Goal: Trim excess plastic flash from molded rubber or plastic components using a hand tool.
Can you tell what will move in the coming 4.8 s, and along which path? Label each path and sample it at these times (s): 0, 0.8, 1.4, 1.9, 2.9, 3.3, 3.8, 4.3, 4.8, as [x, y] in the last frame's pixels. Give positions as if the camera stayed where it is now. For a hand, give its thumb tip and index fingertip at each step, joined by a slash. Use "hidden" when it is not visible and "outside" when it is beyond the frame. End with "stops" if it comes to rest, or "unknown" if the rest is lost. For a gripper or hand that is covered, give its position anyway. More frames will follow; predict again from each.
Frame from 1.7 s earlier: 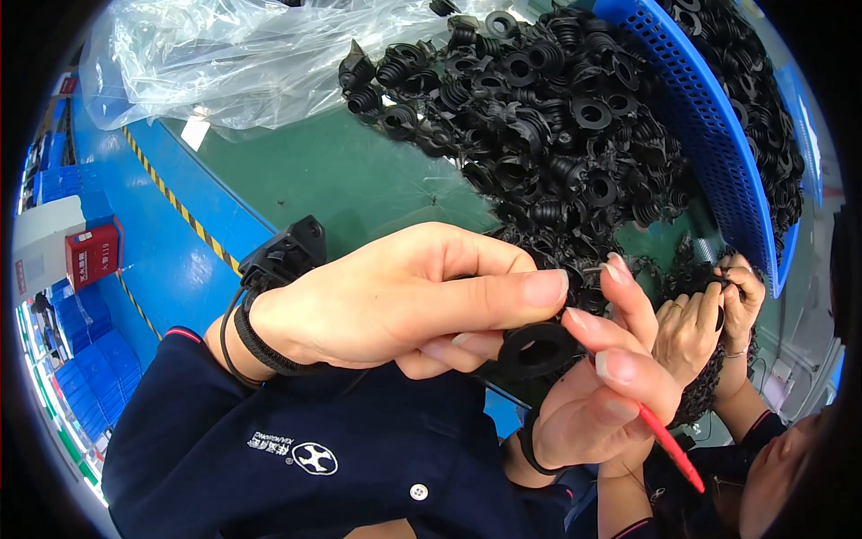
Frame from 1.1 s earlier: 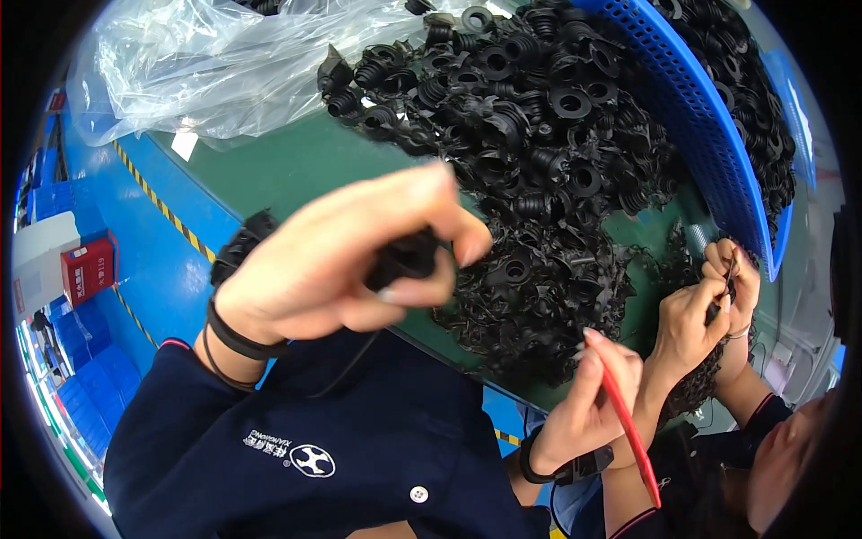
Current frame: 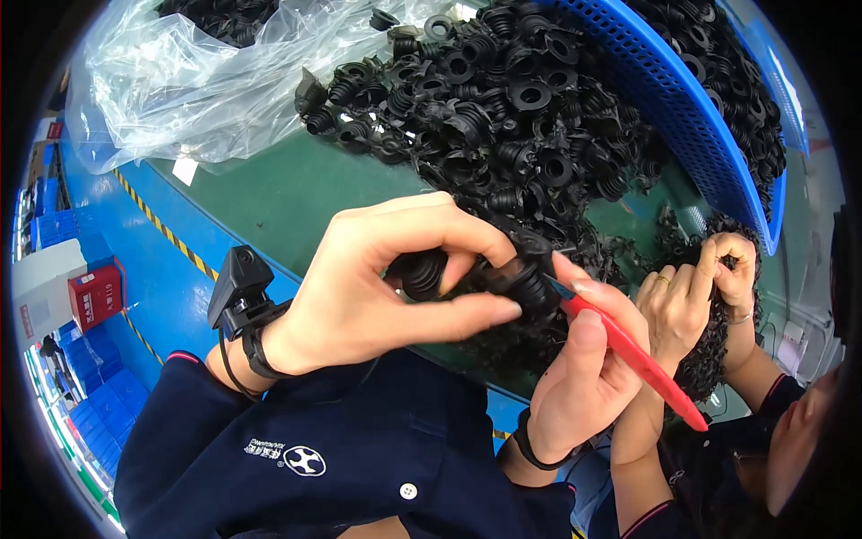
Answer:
red trimming knife: [633, 357] [557, 436] [677, 406] [575, 452] [646, 317] [655, 301] [593, 453] [601, 445] [531, 460]
black ribbed rubber boot: [420, 274] [424, 289] [400, 276] [389, 301] [414, 284] [422, 310] [425, 303] [420, 305] [437, 339]
black ribbed rubber boot: [525, 283] [512, 267] [513, 281] [515, 283] [534, 297] [525, 300] [512, 309] [510, 297] [511, 296]
left hand: [492, 301]/[500, 263] [491, 301]/[491, 273] [492, 332]/[494, 286] [472, 333]/[460, 311] [502, 330]/[504, 297] [470, 333]/[491, 307] [484, 314]/[480, 292] [481, 328]/[478, 301] [490, 317]/[490, 303]
right hand: [581, 325]/[579, 287] [575, 294]/[584, 272] [639, 361]/[617, 323] [532, 416]/[548, 355] [592, 260]/[565, 206] [585, 221]/[571, 194] [554, 421]/[534, 372] [530, 400]/[530, 350] [510, 375]/[523, 337]

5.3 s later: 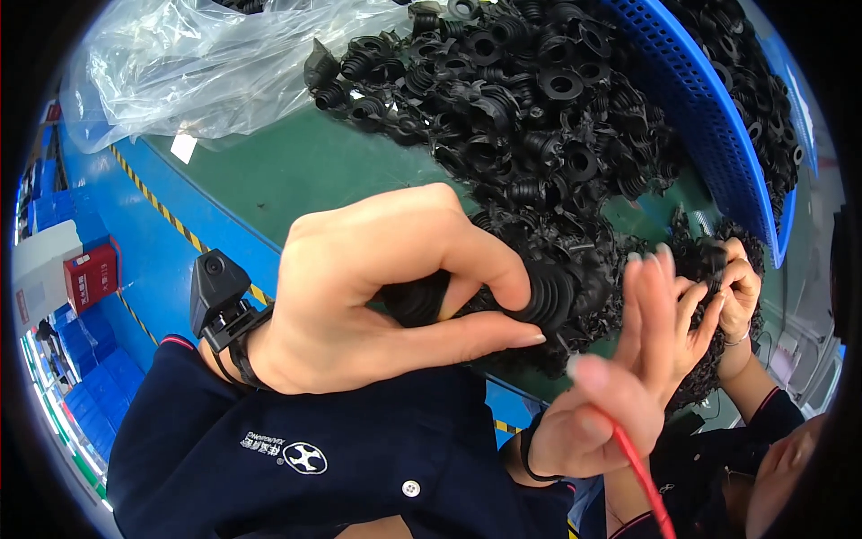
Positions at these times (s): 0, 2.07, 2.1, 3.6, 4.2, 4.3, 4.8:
red trimming knife: [633, 458] [676, 346] [673, 342] [676, 414] [629, 515] [617, 497] [590, 495]
black ribbed rubber boot: [412, 296] hidden hidden hidden hidden [390, 282] [404, 297]
black ribbed rubber boot: [550, 294] [561, 343] [556, 338] [559, 331] [569, 309] [555, 319] [546, 331]
left hand: [502, 339]/[495, 299] [451, 355]/[496, 341] [443, 356]/[488, 343] [494, 352]/[483, 341] [487, 340]/[494, 327] [477, 343]/[484, 334] [468, 341]/[490, 342]
right hand: [575, 437]/[566, 352] [605, 273]/[609, 257] [602, 275]/[605, 260] [612, 380]/[619, 352] outside/[575, 436] [588, 534]/[563, 399] [531, 511]/[557, 391]

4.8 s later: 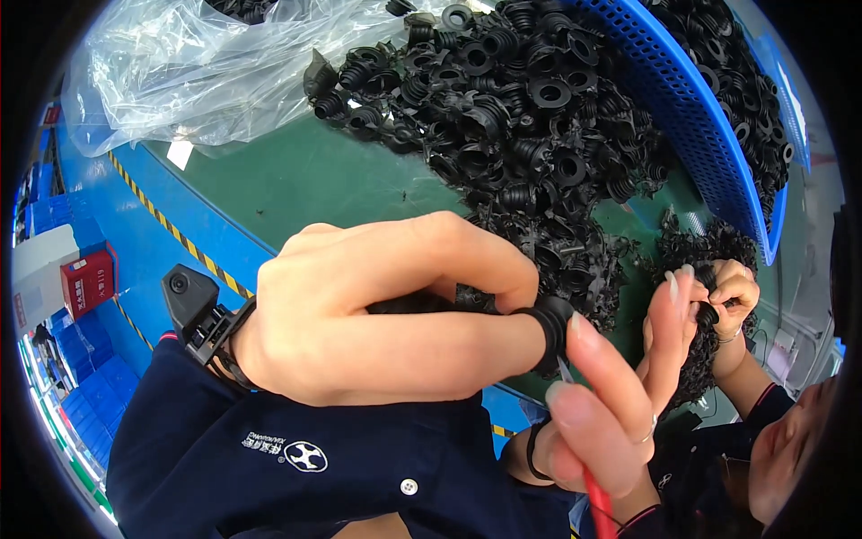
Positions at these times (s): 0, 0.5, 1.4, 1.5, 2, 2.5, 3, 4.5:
red trimming knife: [595, 492] [656, 402] [619, 380] [616, 380] [603, 368] [571, 368] [622, 376] [656, 369]
black ribbed rubber boot: [550, 334] [557, 313] hidden hidden hidden hidden hidden hidden
black ribbed rubber boot: hidden hidden hidden hidden hidden [472, 150] [536, 83] [414, 250]
left hand: [473, 344]/[497, 345] [532, 241]/[529, 302] unknown
right hand: [538, 509]/[562, 391] [642, 362]/[610, 303] [552, 325]/[548, 307] [549, 329]/[547, 308] [535, 326]/[530, 307] [528, 320]/[534, 305] [552, 333]/[548, 314] [624, 338]/[600, 334]

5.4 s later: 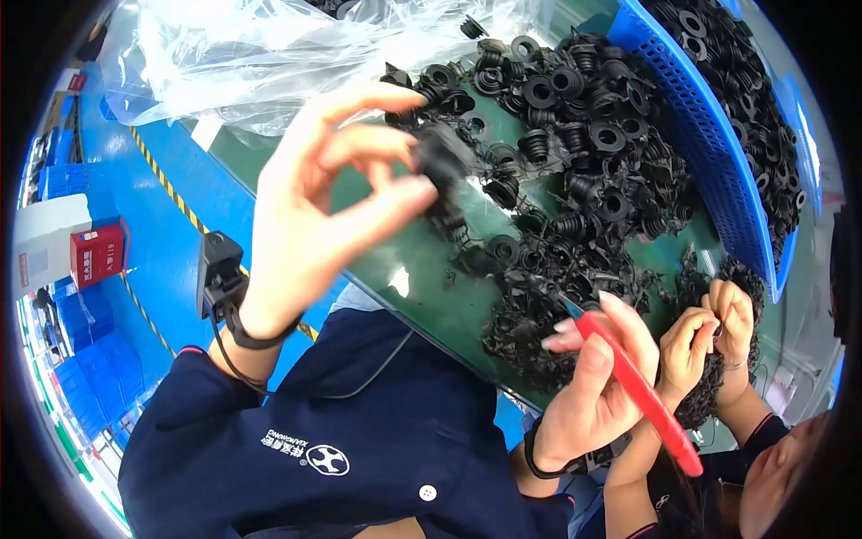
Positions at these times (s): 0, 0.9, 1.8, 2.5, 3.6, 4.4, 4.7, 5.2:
red trimming knife: [636, 387] [619, 427] [658, 342] [675, 364] [656, 361] [686, 337] [683, 354] [656, 401]
black ribbed rubber boot: [442, 162] [536, 297] [582, 311] [544, 296] [545, 268] [465, 266] [475, 253] [470, 278]
black ribbed rubber boot: hidden hidden hidden hidden [540, 345] [577, 292] [571, 269] [560, 286]
left hand: [425, 195]/[402, 104] [526, 336]/[533, 156] [542, 362]/[559, 248] [508, 317]/[528, 287] [533, 287]/[493, 244] [514, 295]/[548, 238] [534, 302]/[541, 266] [529, 335]/[543, 291]
right hand: [585, 335]/[599, 298] [578, 434]/[572, 344] [653, 306]/[605, 249] [662, 306]/[642, 272] [614, 350]/[590, 334] [695, 332]/[654, 303] [683, 326]/[649, 291] [624, 389]/[610, 320]

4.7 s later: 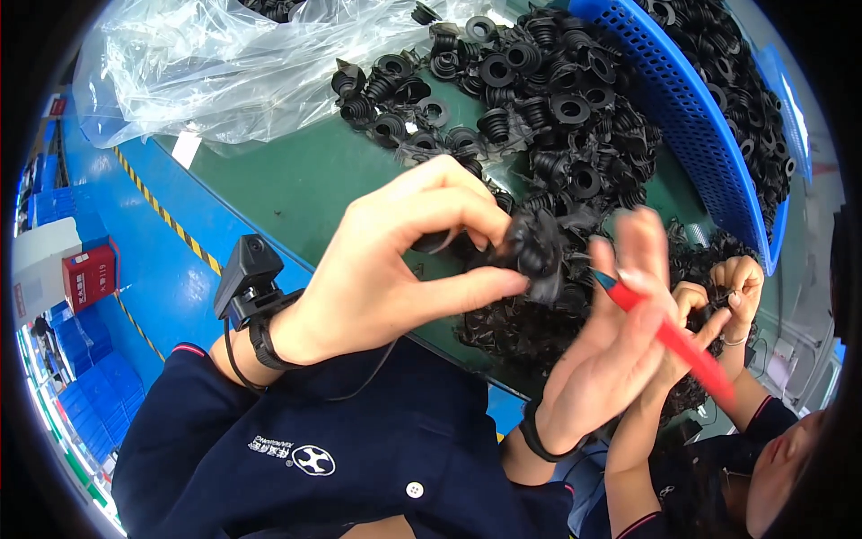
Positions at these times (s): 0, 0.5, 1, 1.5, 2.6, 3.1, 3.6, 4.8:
red trimming knife: [667, 334] [634, 388] [651, 370] [637, 367] [616, 414] [658, 367] [661, 354] [668, 371]
black ribbed rubber boot: [431, 241] [426, 267] [434, 277] [444, 289] hidden hidden [418, 254] [426, 314]
black ribbed rubber boot: [535, 251] [522, 269] [525, 360] [558, 311] [530, 301] [530, 314] [435, 259] [444, 318]
black ribbed rubber boot: hidden hidden hidden hidden hidden hidden [543, 282] [536, 340]
left hand: [498, 288]/[500, 250] [494, 322]/[503, 276] [480, 390]/[473, 361] [522, 346]/[519, 306] [506, 352]/[505, 299] [494, 369]/[480, 317] [442, 183]/[417, 227] [497, 364]/[497, 340]
right hand: [664, 303]/[624, 268] [595, 376]/[576, 302] [634, 263]/[627, 242] [628, 359]/[592, 253] [582, 418]/[552, 349] [626, 296]/[630, 268] [651, 320]/[634, 289] [647, 271]/[641, 253]

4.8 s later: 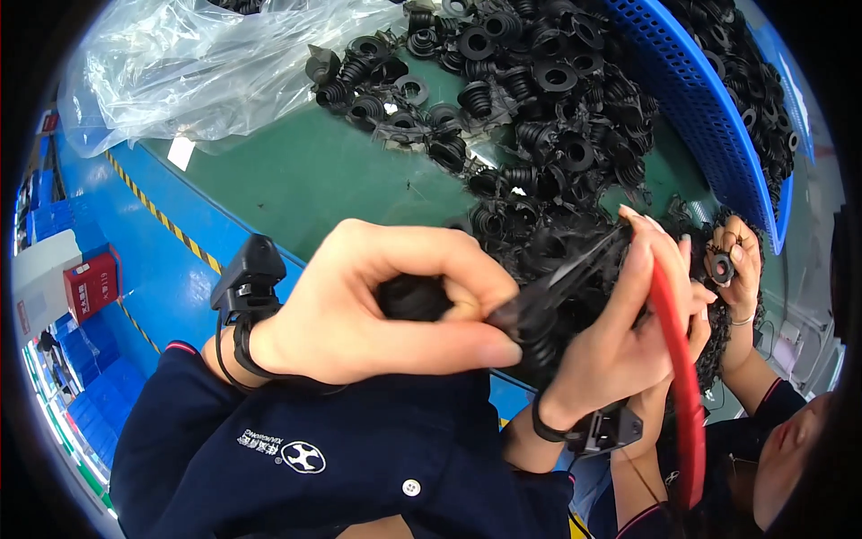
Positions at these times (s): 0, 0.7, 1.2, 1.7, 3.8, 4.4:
red trimming knife: [677, 357] [662, 301] [658, 428] [589, 444] [652, 412] [616, 458]
black ribbed rubber boot: [412, 296] [431, 289] [445, 284] [433, 293] [419, 282] [405, 321]
black ribbed rubber boot: [431, 300] [449, 291] [461, 284] [451, 292] [453, 293] [444, 320]
black ribbed rubber boot: [533, 323] [559, 288] [542, 278] [531, 280] [566, 327] [558, 297]
left hand: [489, 350]/[489, 323] [498, 296]/[522, 277] [513, 318]/[515, 269] [500, 322]/[503, 279] [523, 349]/[533, 303] [510, 335]/[526, 298]
right hand: [652, 248]/[645, 229] [622, 227]/[597, 189] [610, 445]/[582, 351] [549, 409]/[555, 336] [643, 448]/[621, 357] [583, 456]/[592, 360]

